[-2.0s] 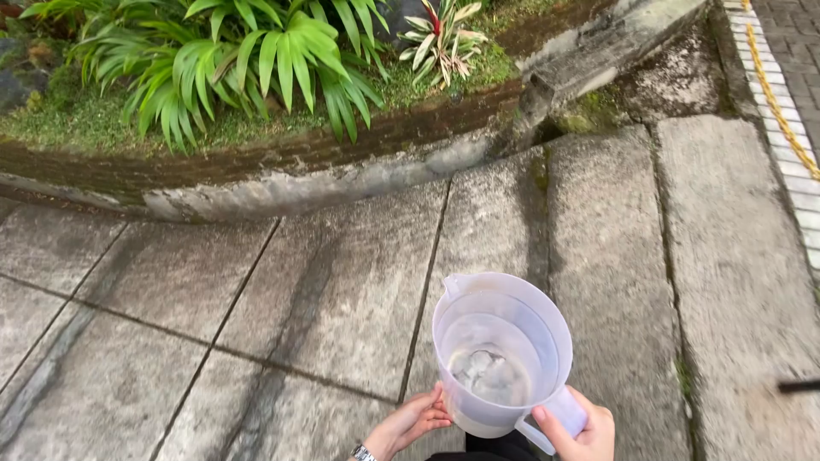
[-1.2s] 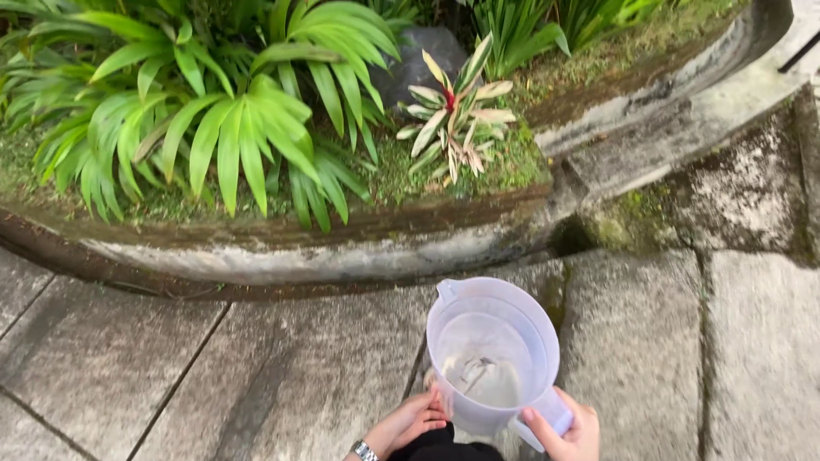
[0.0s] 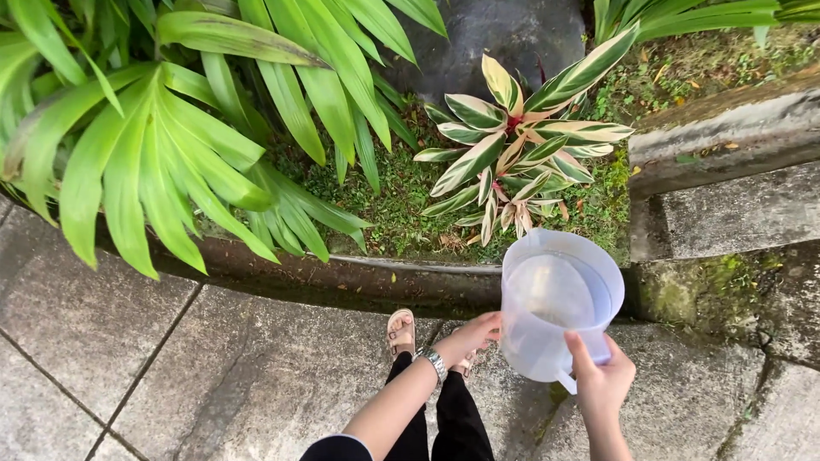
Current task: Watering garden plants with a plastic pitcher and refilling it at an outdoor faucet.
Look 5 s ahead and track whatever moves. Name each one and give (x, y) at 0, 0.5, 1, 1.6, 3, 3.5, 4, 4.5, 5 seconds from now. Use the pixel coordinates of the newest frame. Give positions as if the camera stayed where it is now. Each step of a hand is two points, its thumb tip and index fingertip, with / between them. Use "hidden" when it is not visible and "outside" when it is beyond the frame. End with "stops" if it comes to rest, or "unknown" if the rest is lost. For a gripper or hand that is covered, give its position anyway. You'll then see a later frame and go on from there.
translucent plastic pitcher: (559, 307) (562, 252) (562, 250) (566, 215) (392, 232) (254, 202) (215, 160) (230, 125) (172, 82)
left hand: (500, 314)/(507, 317) (448, 286)/(451, 292) (424, 256)/(428, 260) (398, 257)/(403, 261) (214, 276)/(235, 272) (109, 226)/(135, 224) (97, 191)/(123, 191) (84, 165)/(113, 166) (55, 169)/(83, 172)
right hand: (571, 334)/(574, 338) (574, 262)/(577, 274) (575, 249)/(581, 262) (585, 212)/(589, 223) (399, 214)/(418, 231) (244, 165)/(274, 182) (197, 118)/(225, 134) (213, 70)/(239, 91) (143, 14)/(173, 42)

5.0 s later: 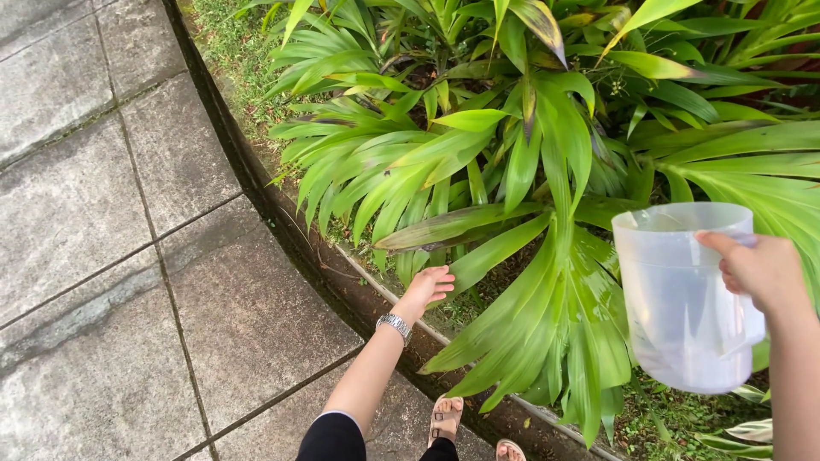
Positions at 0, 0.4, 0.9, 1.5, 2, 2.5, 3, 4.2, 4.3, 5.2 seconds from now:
translucent plastic pitcher: (685, 296) (618, 262) (628, 307) (739, 376) (759, 292) (769, 346) (763, 433) outside outside hidden
left hand: (445, 267)/(448, 269) (426, 268)/(430, 270) (423, 273)/(428, 275) (479, 273)/(479, 275) (470, 271)/(471, 272) (467, 270)/(467, 271) (491, 283)/(489, 285) outside outside outside
right hand: (704, 240)/(724, 274) (630, 208)/(652, 235) (642, 257)/(660, 284) (755, 315)/(786, 355) (803, 223)/outside (804, 277)/outside (816, 416)/(812, 438) outside outside unknown

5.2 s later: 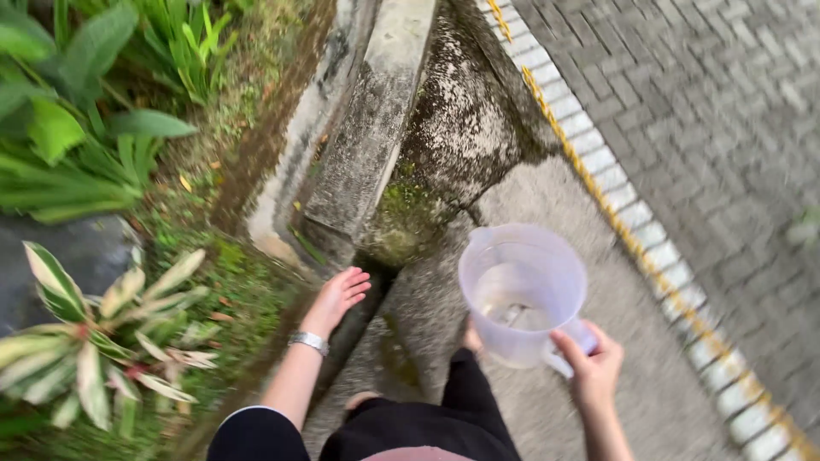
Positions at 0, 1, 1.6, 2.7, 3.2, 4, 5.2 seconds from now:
translucent plastic pitcher: (521, 296) (404, 31) (322, 30) (188, 131) (186, 124) (207, 42) outside
left hand: (350, 275)/(361, 276) (307, 175)/(315, 177) (295, 151)/(301, 153) (266, 224)/(272, 220) (282, 237)/(288, 233) (275, 197)/(283, 192) (258, 156)/(268, 157)
right hand: (560, 340)/(564, 338) (432, 19)/(431, 19) (338, 15)/(343, 20) (156, 130)/(174, 124) (139, 114)/(157, 110) (170, 28)/(185, 28) outside

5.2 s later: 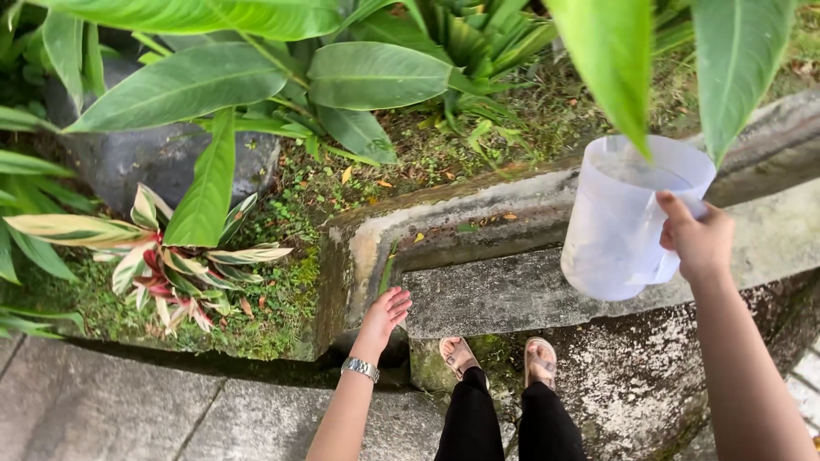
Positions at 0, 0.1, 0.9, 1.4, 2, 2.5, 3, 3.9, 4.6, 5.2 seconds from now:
translucent plastic pitcher: (630, 218) (646, 230) outside outside outside outside outside hidden hidden hidden
left hand: (391, 289)/(402, 289) (398, 287)/(408, 287) (602, 289)/(601, 288) (616, 230)/(618, 228) (608, 156)/(611, 159) (674, 91)/(673, 101) outside outside outside outside
right hand: (663, 201)/(665, 212) (676, 217)/(678, 231) outside outside (816, 22)/(817, 22) outside outside unknown

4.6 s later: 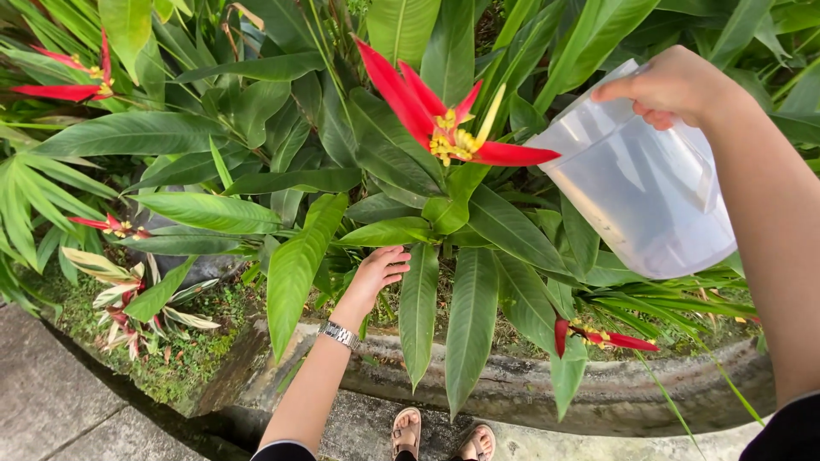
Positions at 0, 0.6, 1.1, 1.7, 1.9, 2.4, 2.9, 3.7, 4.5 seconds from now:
translucent plastic pitcher: (641, 179) (609, 163) (712, 173) outside outside outside outside outside outside
left hand: (394, 250)/(401, 247) (391, 239)/(396, 237) (424, 234)/(429, 234) (477, 265)/(483, 266) (495, 302)/(502, 308) (586, 403)/(586, 413) (733, 432)/(735, 439) (814, 397)/(806, 401) outside
right hand: (600, 98)/(638, 107) (564, 89)/(606, 89) (684, 87)/(726, 95) outside outside outside outside outside outside

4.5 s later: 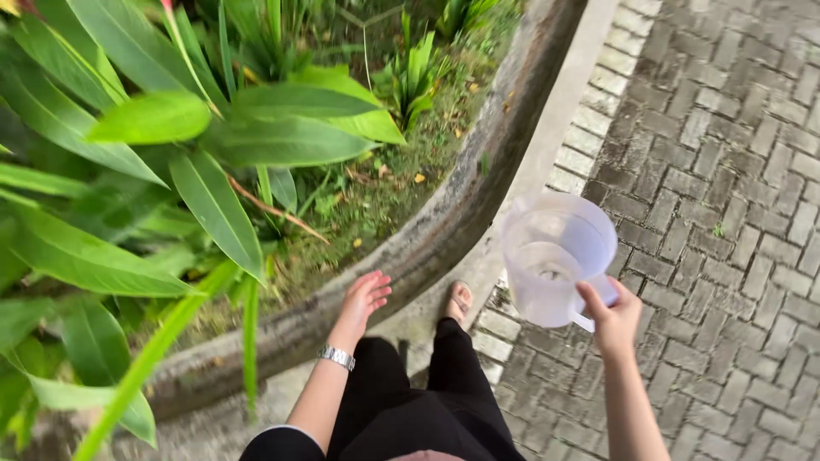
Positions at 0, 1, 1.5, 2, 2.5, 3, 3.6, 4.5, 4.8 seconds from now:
translucent plastic pitcher: (556, 259) (428, 193) (407, 188) (442, 140) (483, 97) (471, 50) outside outside (478, 0)
left hand: (372, 279)/(380, 273) (379, 278)/(386, 275) (361, 266)/(368, 264) (400, 227)/(404, 225) (422, 205)/(426, 204) (418, 178)/(421, 181) (421, 131)/(423, 133) (433, 147)/(434, 149) (454, 146)/(456, 149)
right hand: (582, 288)/(586, 287) (422, 187)/(439, 188) (378, 163)/(391, 156) (426, 130)/(442, 132) (466, 85)/(487, 82) (453, 39)/(469, 36) outside unknown

